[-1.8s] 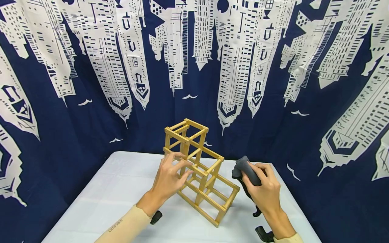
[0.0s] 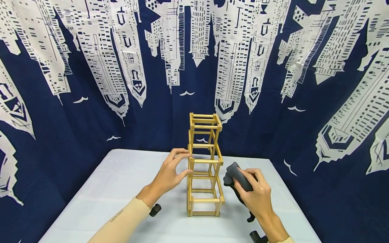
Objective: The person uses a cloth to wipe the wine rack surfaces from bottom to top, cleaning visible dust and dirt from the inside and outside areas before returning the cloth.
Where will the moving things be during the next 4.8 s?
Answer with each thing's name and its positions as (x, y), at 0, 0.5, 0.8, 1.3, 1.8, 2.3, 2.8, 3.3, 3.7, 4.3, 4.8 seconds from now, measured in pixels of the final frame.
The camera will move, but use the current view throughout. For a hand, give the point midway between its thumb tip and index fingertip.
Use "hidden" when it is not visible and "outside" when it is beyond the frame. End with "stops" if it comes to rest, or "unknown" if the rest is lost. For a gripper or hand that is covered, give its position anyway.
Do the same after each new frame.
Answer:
wooden stepped wine rack: (204, 164) (204, 164) (205, 160) (205, 157) stops
gray and yellow cloth: (238, 178) (226, 187) (225, 188) (211, 202) (199, 206) (202, 210) (215, 210) (202, 209) (216, 205) (219, 208) (221, 203)
left hand: (197, 166) (198, 199) (200, 194) (200, 192) stops
right hand: (241, 174) (229, 183) (227, 184) (213, 201) (202, 207) (207, 210) (220, 209) (206, 207) (221, 206) (224, 207) (225, 203)

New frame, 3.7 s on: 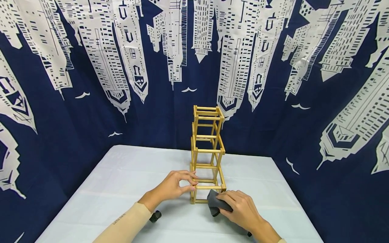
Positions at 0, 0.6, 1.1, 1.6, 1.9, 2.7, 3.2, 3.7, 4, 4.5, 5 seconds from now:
gray and yellow cloth: (218, 202) (220, 206) (222, 201) (224, 191) (219, 189) (211, 192) (199, 175) (199, 178) (201, 176) (221, 176) (223, 179)
right hand: (222, 204) (225, 205) (227, 201) (229, 190) (222, 186) (214, 189) (202, 173) (203, 175) (205, 171) (223, 173) (225, 175)

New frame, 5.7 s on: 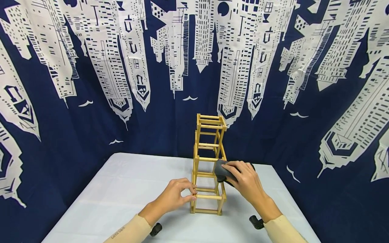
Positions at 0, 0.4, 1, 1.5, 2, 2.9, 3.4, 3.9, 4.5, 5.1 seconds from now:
gray and yellow cloth: (224, 171) (221, 177) (222, 176) (219, 171) (198, 168) (197, 173) (200, 169) (199, 159) (225, 160) (204, 160)
right hand: (228, 172) (226, 177) (226, 175) (223, 172) (202, 169) (202, 174) (204, 167) (203, 157) (229, 158) (208, 157)

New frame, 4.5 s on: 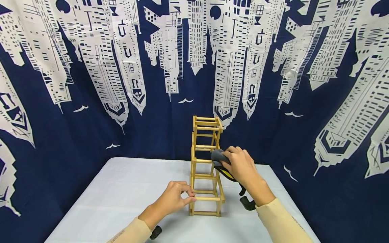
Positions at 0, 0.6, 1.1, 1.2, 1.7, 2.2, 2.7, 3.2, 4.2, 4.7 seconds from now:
gray and yellow cloth: (221, 161) (201, 162) (220, 158) (220, 157) (221, 159) (212, 156) (193, 155) (194, 150) (198, 141) (195, 143)
right hand: (225, 159) (204, 158) (223, 153) (223, 150) (223, 154) (213, 152) (197, 152) (197, 148) (202, 141) (200, 143)

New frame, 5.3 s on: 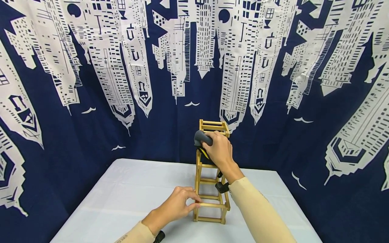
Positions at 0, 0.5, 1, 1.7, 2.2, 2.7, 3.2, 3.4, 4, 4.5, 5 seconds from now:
gray and yellow cloth: (203, 142) (207, 143) (229, 141) (225, 142) (224, 152) (225, 146) (222, 133) (216, 132) (215, 134) (229, 141) (240, 159)
left hand: (206, 204) (206, 203) (206, 204) (206, 205) (206, 205) (207, 204) (207, 205) (207, 205) (206, 205) (207, 204) (197, 200)
right hand: (207, 139) (212, 141) (233, 139) (231, 142) (229, 151) (230, 145) (227, 132) (221, 131) (219, 133) (234, 138) (244, 156)

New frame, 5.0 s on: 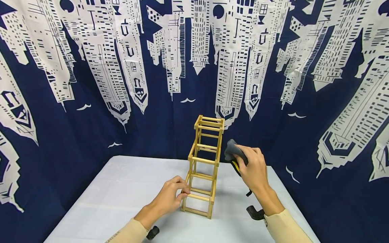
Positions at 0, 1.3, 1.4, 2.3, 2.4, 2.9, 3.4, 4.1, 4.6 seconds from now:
wooden stepped wine rack: (205, 165) (205, 167) (206, 167) (216, 167) (217, 167) (220, 169) stops
gray and yellow cloth: (235, 154) (236, 179) (236, 181) (228, 192) (226, 193) (210, 203) (184, 210) (198, 211) (228, 212)
left hand: (192, 194) (204, 201) (203, 201) (186, 189) (185, 188) stops
right hand: (239, 151) (240, 176) (240, 178) (230, 189) (228, 191) (212, 201) (188, 208) (202, 210) (232, 210)

